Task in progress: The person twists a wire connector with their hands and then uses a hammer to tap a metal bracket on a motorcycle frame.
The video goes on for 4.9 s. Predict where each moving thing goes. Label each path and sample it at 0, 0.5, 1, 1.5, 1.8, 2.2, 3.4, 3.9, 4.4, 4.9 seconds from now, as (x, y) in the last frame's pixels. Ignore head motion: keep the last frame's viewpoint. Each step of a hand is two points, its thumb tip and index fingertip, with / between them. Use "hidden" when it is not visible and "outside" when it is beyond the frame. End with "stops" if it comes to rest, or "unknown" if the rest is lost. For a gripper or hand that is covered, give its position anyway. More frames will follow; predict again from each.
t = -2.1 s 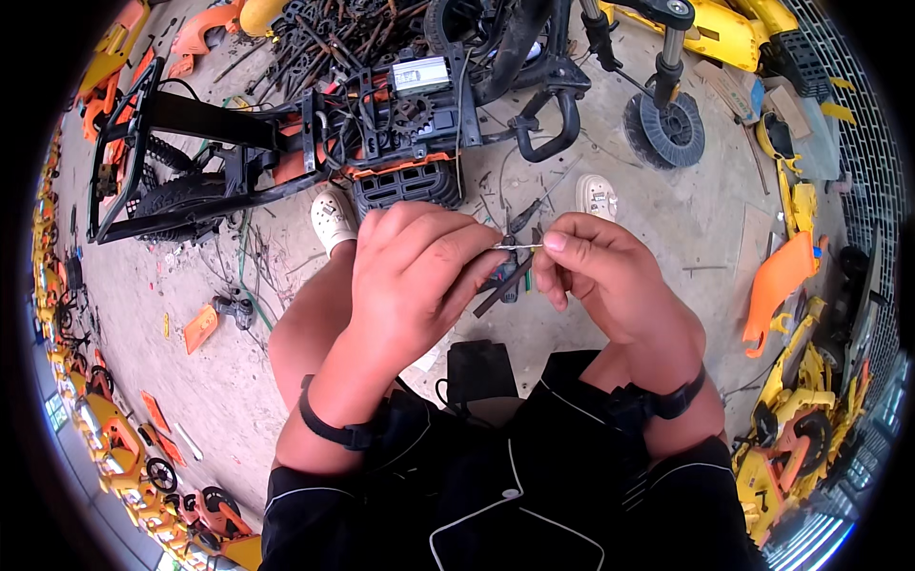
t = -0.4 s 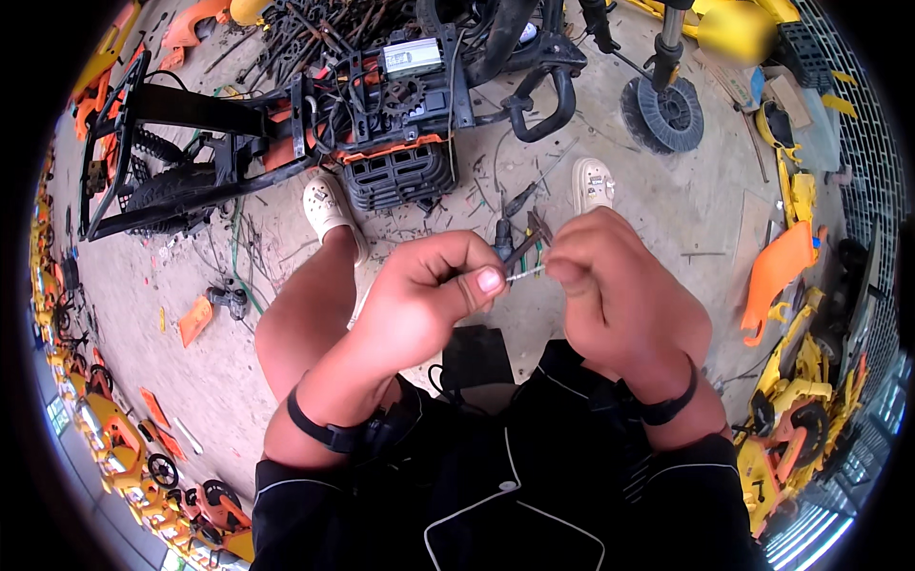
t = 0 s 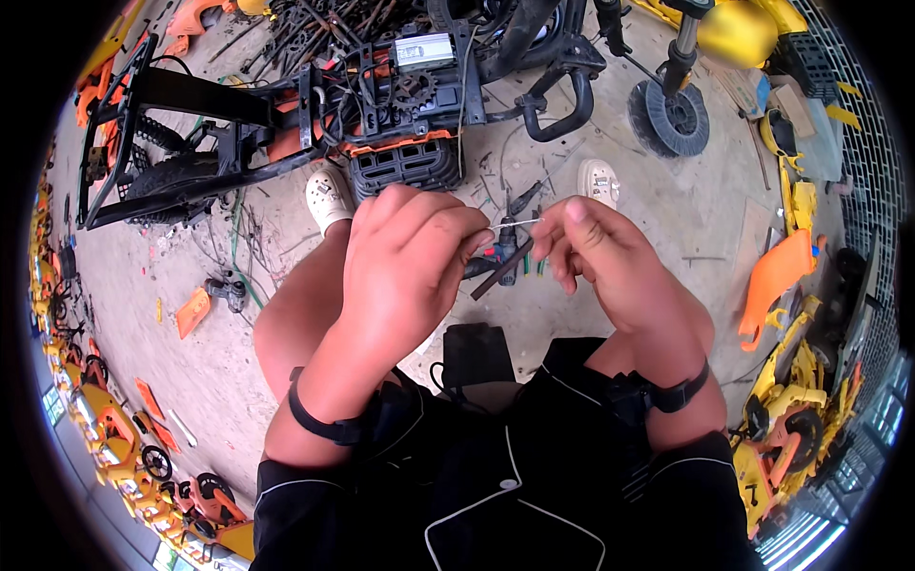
thin silver wire piece: (515, 223) (525, 247) (521, 209) (510, 202) (511, 197) (504, 200) (527, 187) (526, 193) (519, 194) (520, 209)
left hand: (476, 237)/(479, 223) (498, 254)/(493, 256) (503, 244)/(491, 202) (494, 217)/(485, 195) (493, 216)/(485, 199) (492, 215)/(483, 197) (515, 219)/(517, 178) (507, 207)/(516, 182) (498, 200)/(507, 183) (503, 210)/(507, 200)
right hand: (568, 197)/(536, 236) (535, 241)/(541, 249) (543, 207)/(539, 217) (535, 188)/(518, 212) (525, 206)/(524, 186) (523, 214)/(523, 194) (536, 198)/(522, 193) (530, 203)/(519, 193) (526, 206)/(528, 185) (529, 216)/(531, 200)

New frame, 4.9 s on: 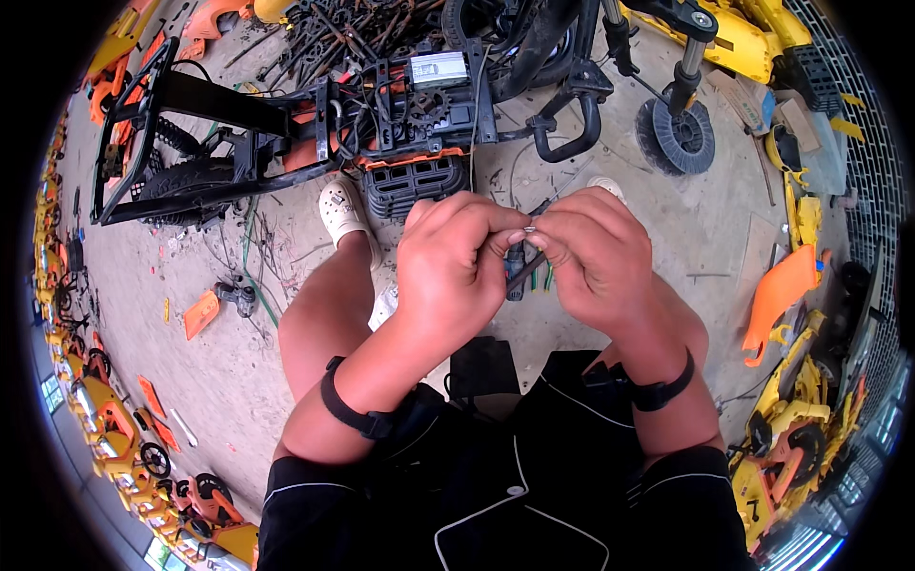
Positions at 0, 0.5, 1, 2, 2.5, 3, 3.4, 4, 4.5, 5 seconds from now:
thin silver wire piece: (529, 228) (530, 219) (528, 239) (536, 252) (524, 250) (533, 262) (524, 252) (529, 256) (535, 247) (538, 242)
left hand: (512, 230)/(517, 220) (522, 234)/(519, 208) (494, 237)/(511, 237) (484, 258)/(514, 251) (504, 257)/(502, 253) (487, 265)/(516, 256) (506, 259)/(501, 256) (486, 262)/(513, 255) (519, 259)/(513, 247) (525, 262)/(531, 223)
right hand: (537, 236)/(539, 221) (547, 227)/(548, 215) (536, 231)/(538, 253) (546, 240)/(544, 264) (533, 264)/(537, 239) (545, 249)/(537, 259) (529, 261)/(533, 237) (542, 248)/(536, 265) (539, 257)/(545, 239) (547, 251)/(555, 237)

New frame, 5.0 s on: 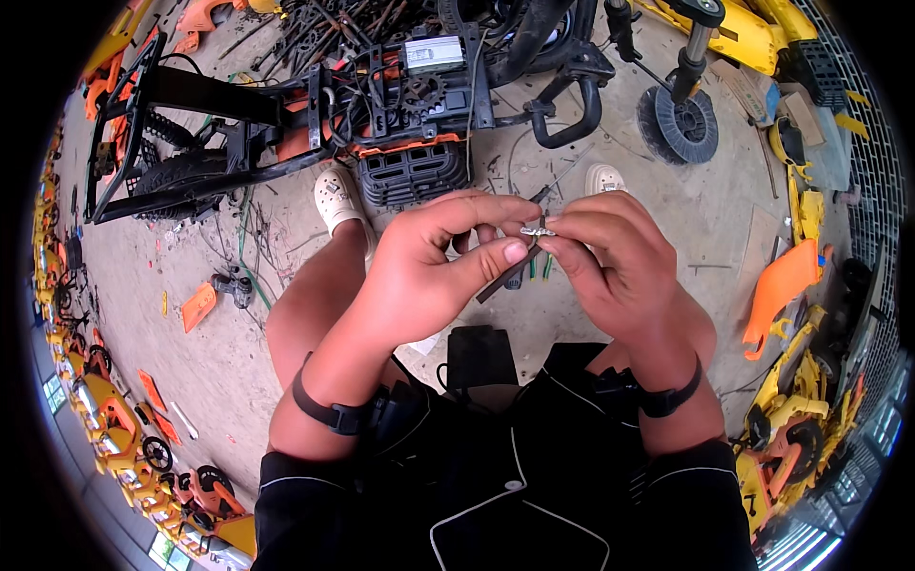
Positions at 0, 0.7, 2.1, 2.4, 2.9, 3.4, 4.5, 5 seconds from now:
thin silver wire piece: (535, 231) (538, 235) (543, 237) (553, 229) (555, 225) (541, 226) (541, 237) (534, 238)
left hand: (521, 252)/(527, 212) (517, 244)/(537, 222) (522, 251)/(522, 228) (516, 241)/(523, 224) (488, 219)/(522, 210) (515, 246)/(519, 216) (521, 256)/(517, 235) (521, 255)/(517, 230)
right hand: (544, 241)/(553, 227) (543, 241)/(556, 228) (539, 247)/(556, 231) (552, 241)/(569, 224) (552, 237)/(570, 219) (545, 238)/(559, 221) (538, 247)/(551, 230) (538, 246)/(549, 233)

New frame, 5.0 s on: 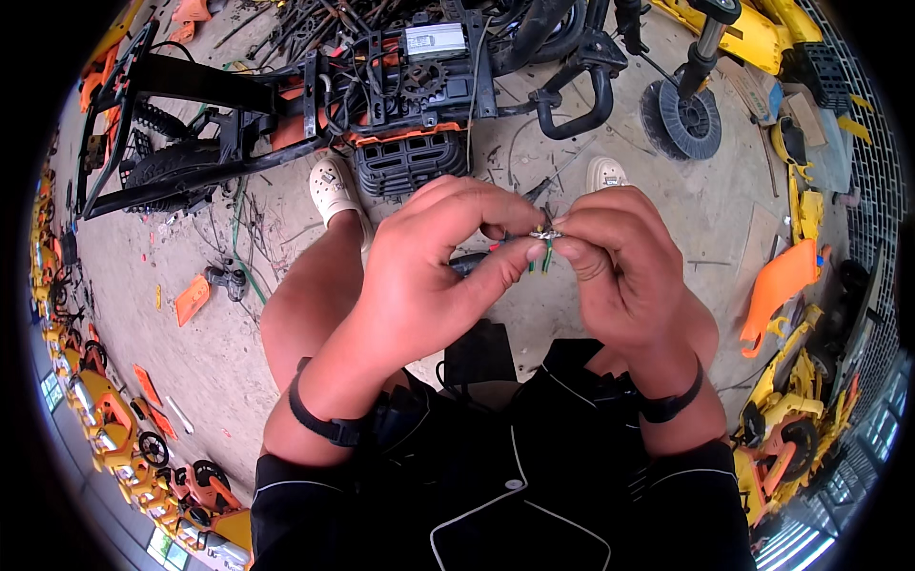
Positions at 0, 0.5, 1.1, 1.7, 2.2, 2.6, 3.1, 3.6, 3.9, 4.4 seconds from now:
thin silver wire piece: (545, 234) (545, 241) (550, 245) (541, 250) (548, 231) (552, 241) (546, 227) (543, 237) (545, 248) (555, 217)
left hand: (530, 252)/(527, 226) (534, 267)/(532, 243) (535, 266)/(536, 249) (506, 254)/(525, 246) (534, 247)/(534, 218) (526, 247)/(541, 231) (517, 230)/(528, 223) (523, 238)/(530, 236) (511, 243)/(529, 246) (534, 240)/(537, 204)
right hand: (548, 242)/(561, 230) (548, 242)/(560, 230) (552, 243)/(563, 236) (546, 245)/(554, 254) (562, 230)/(565, 229) (553, 238)/(560, 236) (551, 230)/(551, 222) (566, 252)/(561, 231) (554, 258)/(559, 249) (561, 226)/(565, 219)

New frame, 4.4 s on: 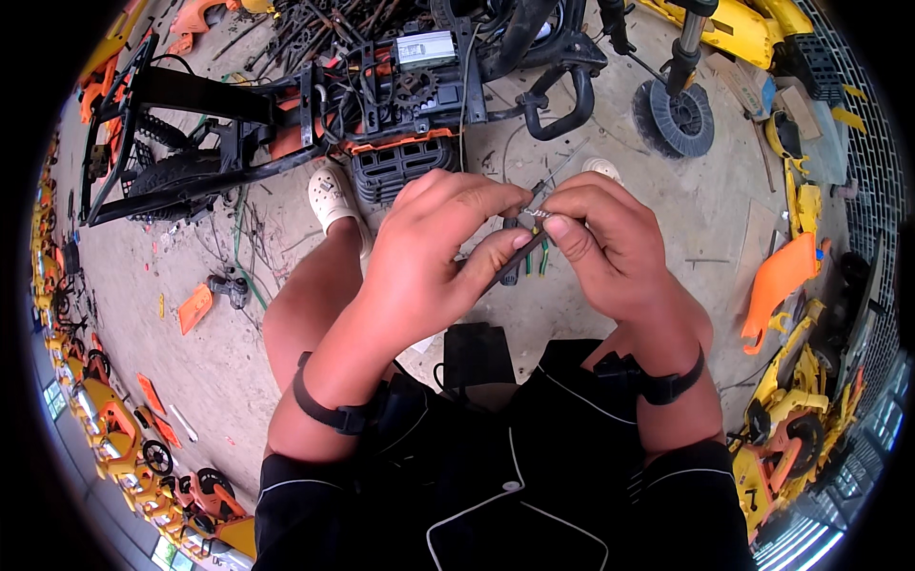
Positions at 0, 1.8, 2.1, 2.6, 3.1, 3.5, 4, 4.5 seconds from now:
thin silver wire piece: (536, 213) (442, 130) (415, 131) (442, 179) (511, 109) (541, 71) (565, 54) (569, 55)
hammer with dark handle: (516, 257) (516, 257) (516, 257) (525, 260) (689, 155) (716, 80) (681, 58) (664, 51)
left hand: (517, 236)/(517, 201) (430, 129)/(426, 124) (404, 130)/(402, 137) (432, 185)/(425, 190) (502, 124)/(496, 120) (534, 83)/(527, 82) (556, 61)/(550, 57) (557, 59)/(553, 56)
right hand: (542, 221)/(546, 214) (564, 146)/(561, 151) (534, 221)/(538, 228) (501, 256)/(498, 265) (655, 177)/(654, 181) (685, 65)/(678, 69) (657, 85)/(672, 65) (645, 83)/(661, 55)

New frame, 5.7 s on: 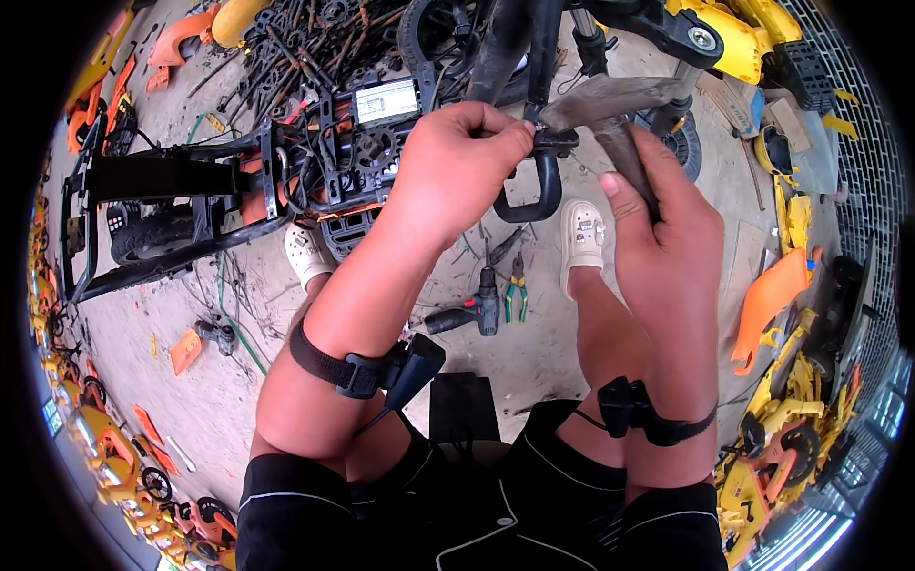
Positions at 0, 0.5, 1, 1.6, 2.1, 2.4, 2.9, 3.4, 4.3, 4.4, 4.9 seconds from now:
hammer with dark handle: (620, 146) (468, 118) (469, 146) (551, 158) (580, 162) (606, 158) (588, 167) (570, 178) (633, 146) (657, 148) (713, 168)
left hand: (530, 132)/(522, 141) (528, 135)/(521, 144) (533, 131)/(523, 143) (531, 128)/(523, 142) (531, 127)/(523, 140) (531, 125)/(522, 141) (534, 123)/(525, 141) (533, 123)/(524, 141) (529, 128)/(515, 142) (527, 131)/(508, 138) (516, 139)/(502, 135)
right hand: (609, 178)/(631, 131) (609, 175)/(630, 129) (605, 178)/(623, 131) (609, 173)/(626, 129) (613, 173)/(630, 127) (615, 174)/(631, 125) (611, 169)/(627, 128) (611, 176)/(624, 131) (626, 148)/(649, 112) (628, 145)/(651, 112) (620, 160)/(635, 130)

